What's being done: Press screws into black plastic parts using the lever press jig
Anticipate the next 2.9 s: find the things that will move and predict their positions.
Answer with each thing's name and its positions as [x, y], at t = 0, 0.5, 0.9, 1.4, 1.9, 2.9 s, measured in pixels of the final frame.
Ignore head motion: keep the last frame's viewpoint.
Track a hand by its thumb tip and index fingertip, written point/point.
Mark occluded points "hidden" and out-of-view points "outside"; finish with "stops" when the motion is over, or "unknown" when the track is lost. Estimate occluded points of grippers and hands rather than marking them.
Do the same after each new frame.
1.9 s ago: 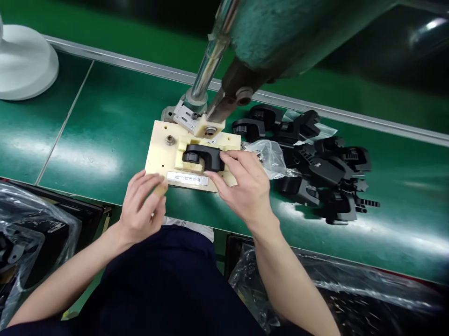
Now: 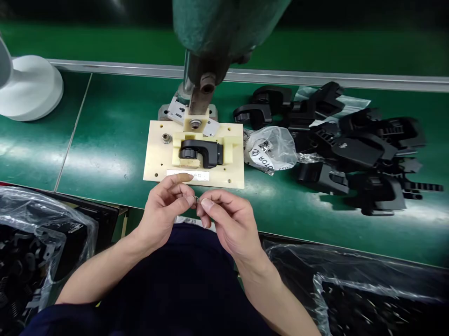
small metal screw: [197, 198] [190, 201] [193, 144] [188, 133] stops
left hand: [196, 194]/[192, 178] [186, 201]/[191, 182] [175, 149]/[167, 132] [191, 133]/[183, 103] [189, 140]/[178, 96] [191, 137]/[171, 85]
right hand: [201, 199]/[200, 206] [190, 201]/[193, 211] [195, 144]/[191, 149] [187, 130]/[188, 137] [193, 131]/[191, 139] [195, 130]/[193, 136]

